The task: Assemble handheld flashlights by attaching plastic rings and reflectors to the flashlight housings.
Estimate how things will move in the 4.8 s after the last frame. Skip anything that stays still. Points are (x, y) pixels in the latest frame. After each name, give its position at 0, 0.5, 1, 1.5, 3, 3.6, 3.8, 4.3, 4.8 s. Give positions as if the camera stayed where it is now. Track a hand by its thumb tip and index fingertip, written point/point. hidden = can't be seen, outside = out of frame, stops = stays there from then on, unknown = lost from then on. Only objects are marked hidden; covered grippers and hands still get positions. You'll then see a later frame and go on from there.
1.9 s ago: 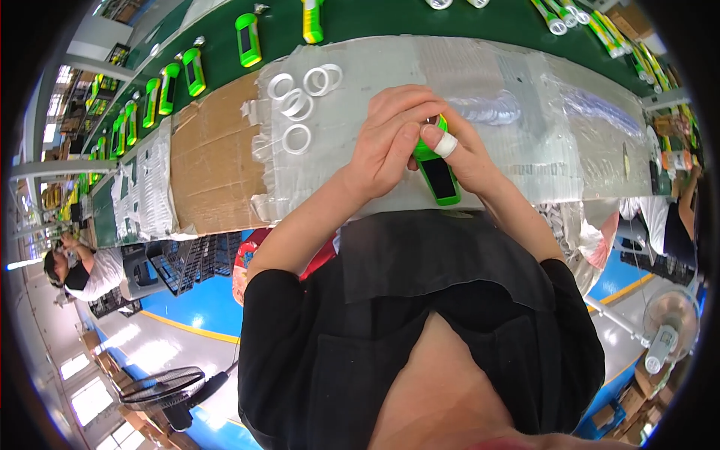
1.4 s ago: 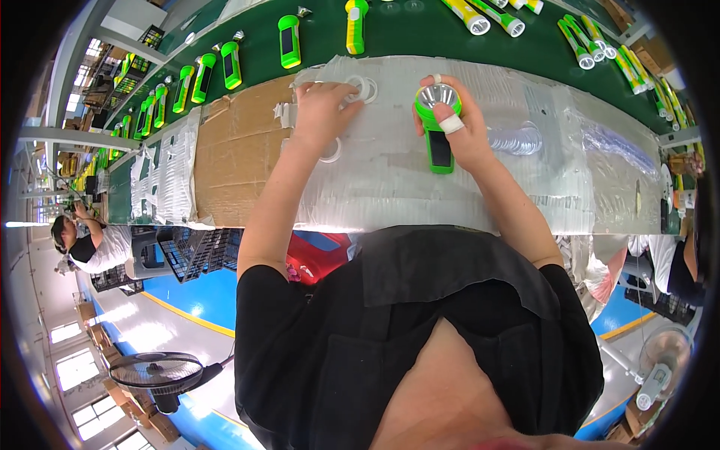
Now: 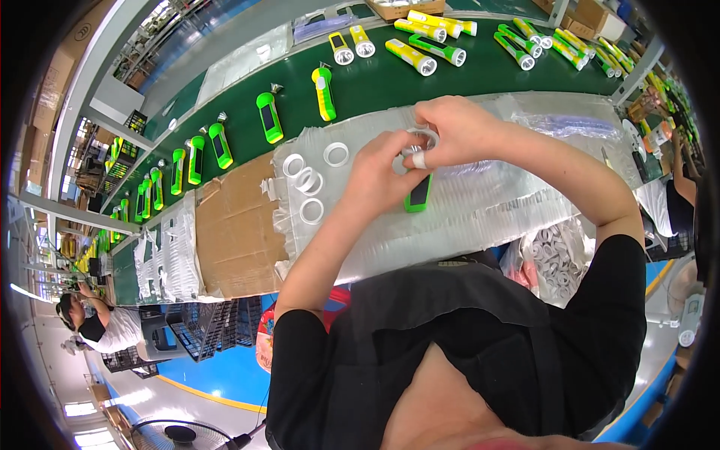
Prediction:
green and yellow flashlight: (417, 180) (419, 176) (418, 174) (419, 179) (426, 178) (430, 178) (424, 178) (409, 166) (320, 74)
green and yellow flashlight: (324, 93) (324, 93) (324, 93) (324, 93) (324, 93) (324, 93) (324, 93) (324, 93) (351, 63)
white plastic ring: (419, 144) (426, 133) (423, 135) (433, 132) (434, 136) (440, 139) (435, 139) (403, 145) (284, 74)
left hand: (428, 163)/(420, 140) (434, 155)/(425, 134) (435, 155)/(424, 131) (446, 161)/(432, 135) (442, 158)/(432, 134) (447, 160)/(439, 136) (442, 161)/(433, 136) (425, 161)/(415, 124) (301, 67)/(287, 63)
right hand: (417, 161)/(428, 127) (432, 141)/(451, 117) (427, 162)/(427, 123) (437, 134)/(454, 114) (442, 151)/(443, 122) (441, 142)/(460, 119) (429, 147)/(441, 125) (392, 191)/(397, 159) (347, 71)/(368, 72)

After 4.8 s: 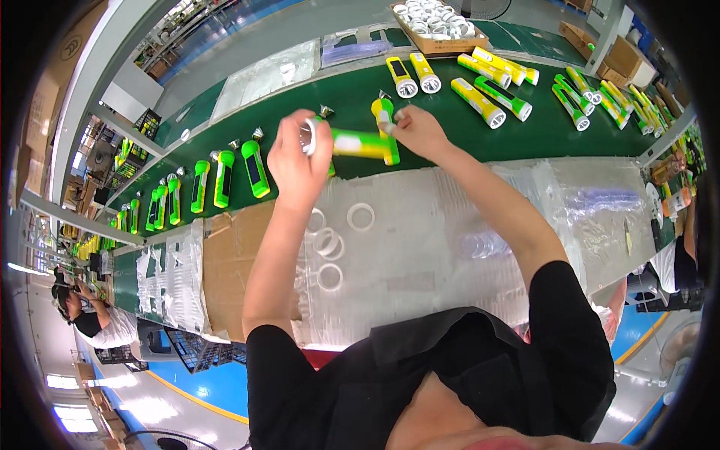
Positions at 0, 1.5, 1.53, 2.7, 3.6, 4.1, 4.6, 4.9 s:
green and yellow flashlight: (351, 143) (418, 190) stops
green and yellow flashlight: (386, 124) (466, 333) (467, 332) (462, 334) (430, 280) (435, 283) (448, 295) (447, 296)
white plastic ring: (308, 136) (416, 200) stops
white plastic ring: (360, 216) (360, 216) (360, 216) (360, 216) (383, 212) (422, 248) (456, 258) (457, 254)
left hand: (328, 125)/(313, 117) (453, 286)/(471, 269) (457, 287)/(475, 270) (443, 296)/(462, 270) (385, 211)/(376, 180) (421, 266)/(424, 244) (461, 273)/(456, 246) (464, 265)/(458, 241)
right hand: (378, 123)/(400, 122) (462, 285)/(442, 270) (464, 284)/(444, 270) (446, 299)/(433, 281) (413, 244)/(405, 223) (429, 237)/(414, 207) (472, 257)/(452, 232) (452, 255)/(470, 220)

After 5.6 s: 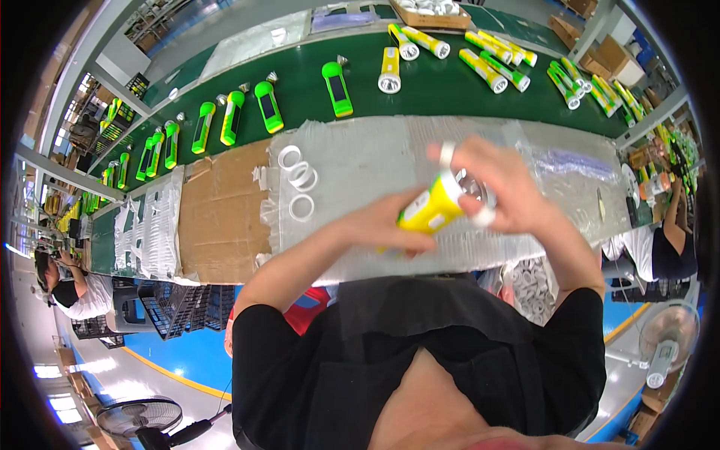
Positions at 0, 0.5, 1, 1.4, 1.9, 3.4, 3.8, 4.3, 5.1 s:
green and yellow flashlight: (433, 207) (459, 57) (469, 65) (480, 87) stops
green and yellow flashlight: (336, 89) (344, 75) (363, 72) (440, 178) (432, 246) (394, 221) (381, 181) (389, 185) (411, 200)
white plastic ring: (472, 196) (488, 71) (488, 80) (488, 93) stops
white plastic ring: (289, 157) (289, 157) (289, 157) (289, 157) (289, 157) (289, 157) (291, 153) (375, 148) (412, 159)
left hand: (430, 251)/(439, 200) (368, 93)/(350, 61) (369, 94)/(367, 78) (414, 201)/(417, 172) (412, 188)/(430, 193) (389, 186)/(405, 171) (307, 148)/(289, 136) (383, 174)/(380, 150) (416, 192)/(417, 159)
right hand: (458, 196)/(437, 156) (476, 62)/(495, 65) (468, 77)/(489, 72) (434, 148)/(423, 144) (417, 220)/(406, 201) (395, 182)/(380, 175) (373, 161)/(367, 145) (375, 166)/(368, 142) (422, 166)/(411, 137)

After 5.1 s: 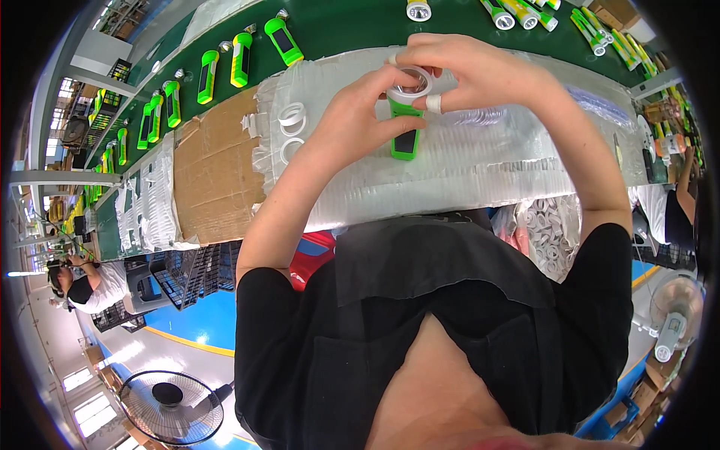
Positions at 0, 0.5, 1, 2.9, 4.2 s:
green and yellow flashlight: (407, 121) (409, 125) (411, 126) (415, 147) (403, 5)
green and yellow flashlight: (283, 42) (283, 42) (283, 42) (283, 42) (429, 110)
white plastic ring: (409, 84) (413, 90) (421, 86) (461, 107) (409, 6)
left hand: (419, 123)/(416, 87) (423, 118)/(418, 90) (432, 117)/(426, 86) (443, 176)/(452, 124) (400, 90)/(391, 71)
right hand: (423, 93)/(408, 63) (435, 102)/(429, 78) (427, 103)/(440, 72) (449, 111)/(433, 75) (421, 66)/(409, 70)

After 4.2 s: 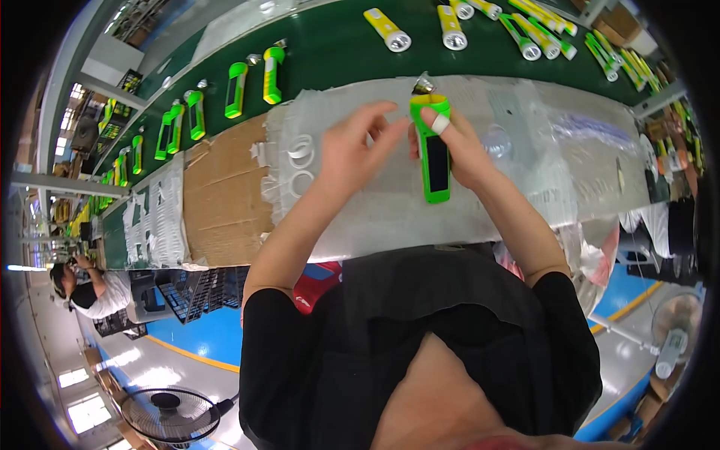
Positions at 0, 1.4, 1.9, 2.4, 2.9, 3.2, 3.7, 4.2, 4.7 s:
green and yellow flashlight: (433, 148) (489, 213) (431, 208) (405, 160) (405, 161) (407, 164) (419, 170) (426, 174) (432, 178)
white plastic ring: (299, 146) (299, 146) (299, 146) (303, 147) (380, 125) (380, 128) (425, 132) (443, 136) (455, 133)
left hand: (405, 131)/(396, 111) (452, 155)/(450, 124) (412, 168)/(431, 148) (319, 145)/(306, 125) (385, 156)/(382, 128) (387, 162)/(386, 132) (432, 172)/(424, 137) (447, 162)/(442, 137) (459, 155)/(452, 132)
right hand: (425, 107)/(414, 108) (497, 166)/(473, 154) (416, 169)/(402, 161) (400, 130)/(384, 118) (390, 135)/(378, 117) (393, 135)/(379, 113) (437, 150)/(425, 115) (449, 156)/(456, 129) (449, 138)/(463, 109)

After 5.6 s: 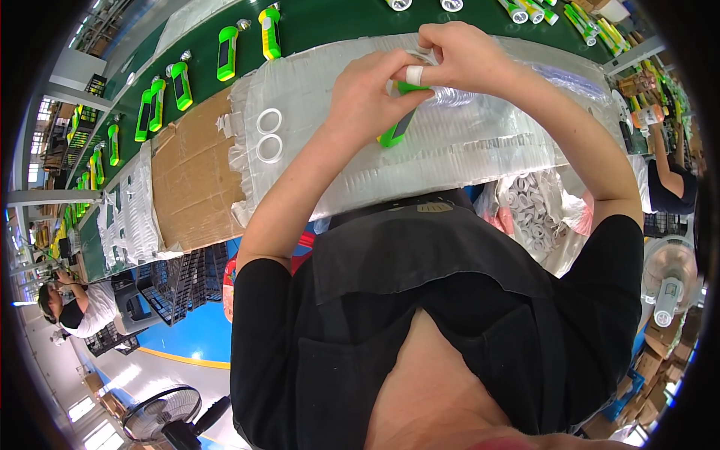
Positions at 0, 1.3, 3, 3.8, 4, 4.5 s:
green and yellow flashlight: (402, 112) outside outside stops
green and yellow flashlight: (270, 33) (281, 25) (468, 146) (399, 143) (382, 136) (365, 92)
white plastic ring: (420, 64) outside (398, 1) stops
left hand: (424, 94)/(417, 66) (324, 26)/outside (430, 108)/(419, 76) (374, 112)/(392, 91) (360, 113)/(374, 90) (287, 112)/(275, 95)
right hand: (422, 77)/(431, 53) outside (482, 98)/(455, 92) (379, 118)/(365, 112) (366, 114)/(351, 100) (350, 69)/(340, 56)

